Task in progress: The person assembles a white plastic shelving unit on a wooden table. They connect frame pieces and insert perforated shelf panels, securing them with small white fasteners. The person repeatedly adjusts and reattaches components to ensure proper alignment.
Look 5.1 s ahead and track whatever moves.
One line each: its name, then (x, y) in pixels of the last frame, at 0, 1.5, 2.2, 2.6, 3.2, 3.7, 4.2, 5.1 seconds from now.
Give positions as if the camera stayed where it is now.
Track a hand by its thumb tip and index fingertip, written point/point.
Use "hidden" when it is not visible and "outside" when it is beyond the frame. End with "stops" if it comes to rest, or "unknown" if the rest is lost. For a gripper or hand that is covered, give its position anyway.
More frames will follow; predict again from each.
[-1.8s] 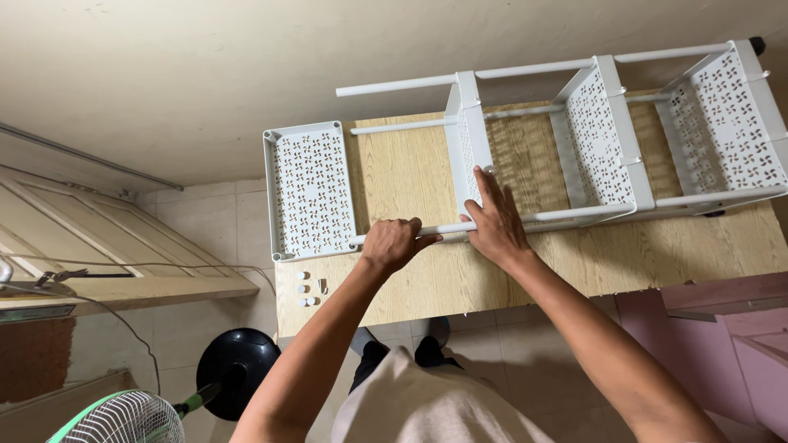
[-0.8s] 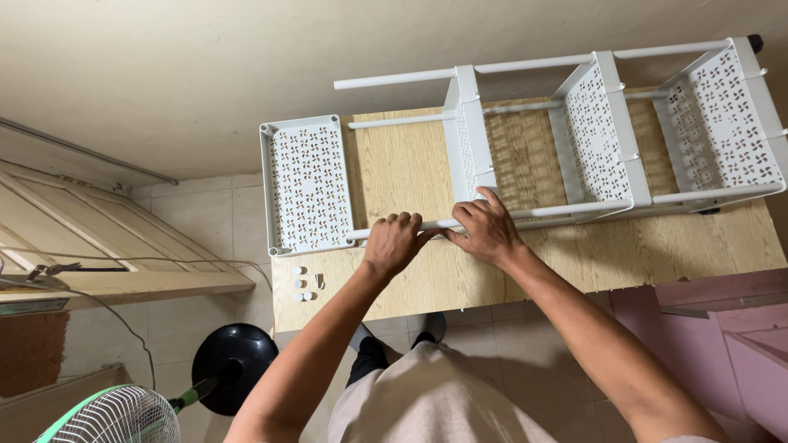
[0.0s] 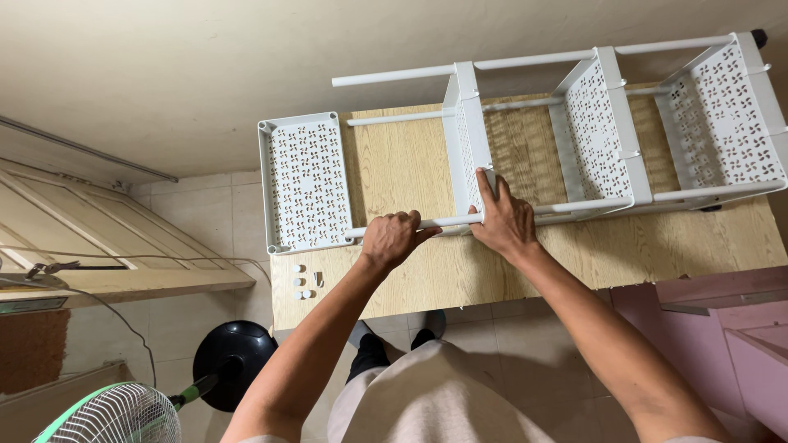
left hand: (439, 232)/(409, 230) (439, 230)/(410, 229) (439, 230)/(410, 231) (440, 230)/(409, 233) (440, 229)/(410, 225) (443, 228)/(408, 240) (437, 228)/(408, 232) (423, 232)/(400, 228)
right hand: (473, 212)/(483, 169) (470, 221)/(485, 172) (475, 230)/(477, 173) (477, 228)/(475, 174) stops

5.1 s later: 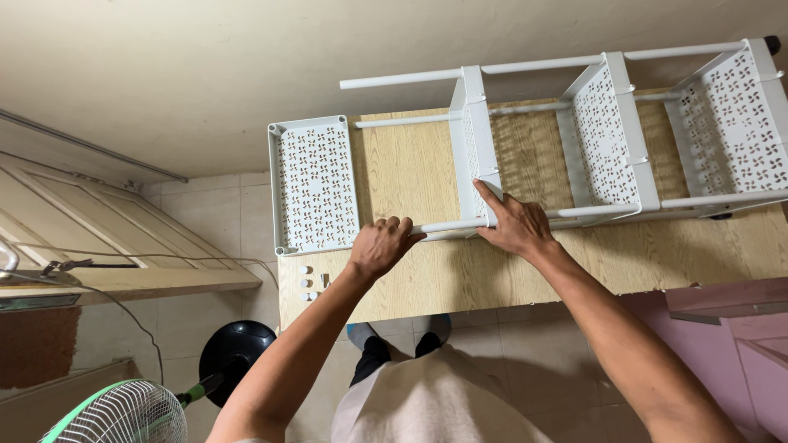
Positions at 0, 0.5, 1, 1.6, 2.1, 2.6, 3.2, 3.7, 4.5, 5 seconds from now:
left hand: (423, 237)/(400, 233) (426, 234)/(400, 239) (426, 239)/(398, 235) (431, 235)/(399, 242) (421, 238)/(396, 235) (426, 236)/(397, 239) (424, 238)/(398, 237) (428, 235)/(399, 242) (415, 235)/(390, 240) (392, 236)/(379, 236)

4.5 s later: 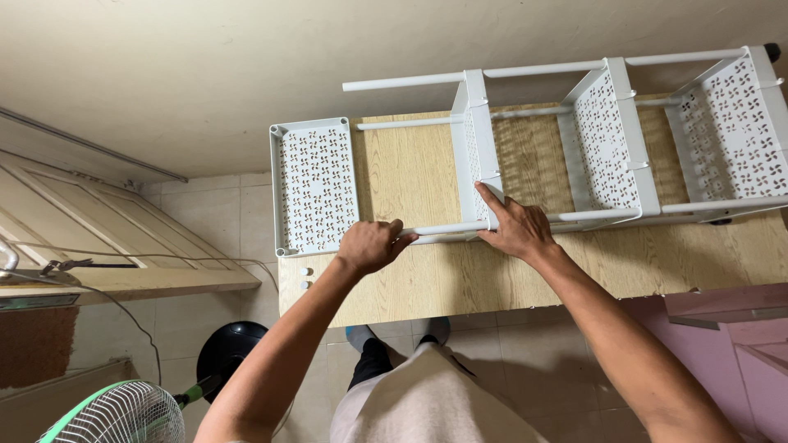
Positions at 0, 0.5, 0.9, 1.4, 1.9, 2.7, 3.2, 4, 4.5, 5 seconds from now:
white plastic rod: (419, 230) (403, 229) (407, 228) (395, 230) (368, 225) (315, 181) (298, 185) (284, 187) (279, 200) (279, 200)
left hand: (414, 237)/(389, 241) (390, 238)/(378, 237) (394, 237)/(383, 235) (388, 240)/(379, 233) (353, 237)/(347, 227) (323, 234)/(315, 216) (303, 228)/(304, 213) (303, 234)/(299, 216) (324, 258)/(321, 230) (398, 254)/(393, 215)
right hand: (482, 234)/(480, 182) (483, 227)/(481, 181) (479, 230)/(484, 180) (429, 241)/(428, 218) (405, 229)/(404, 216) (336, 220)/(343, 214) (314, 225)/(323, 220) (313, 226)/(315, 213) (401, 231)/(405, 209) (457, 234)/(467, 200)

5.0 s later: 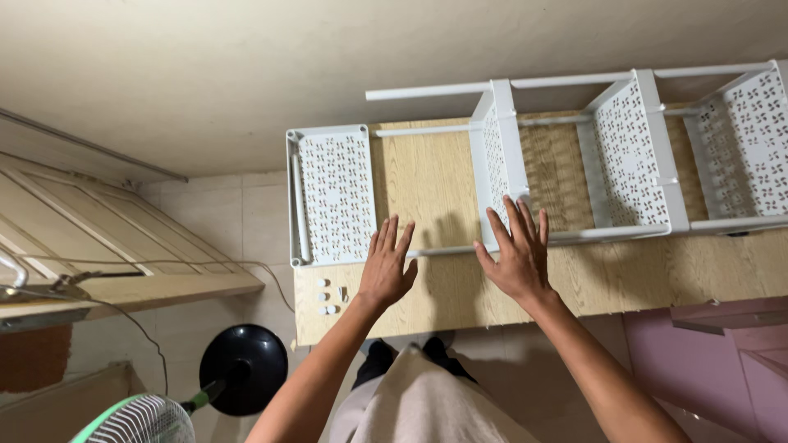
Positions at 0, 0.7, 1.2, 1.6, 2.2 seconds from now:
white plastic shelving unit: (606, 161) (606, 161) (606, 161) (610, 157) (634, 166)
left hand: (415, 262)/(411, 222) (409, 259)/(412, 250) (406, 260)/(410, 256) (411, 261)/(412, 258) (436, 271)/(432, 261)
right hand: (478, 243)/(490, 210) (486, 251)/(491, 223) (504, 248)/(522, 217) (514, 237)/(523, 201) (551, 186)/(554, 161)

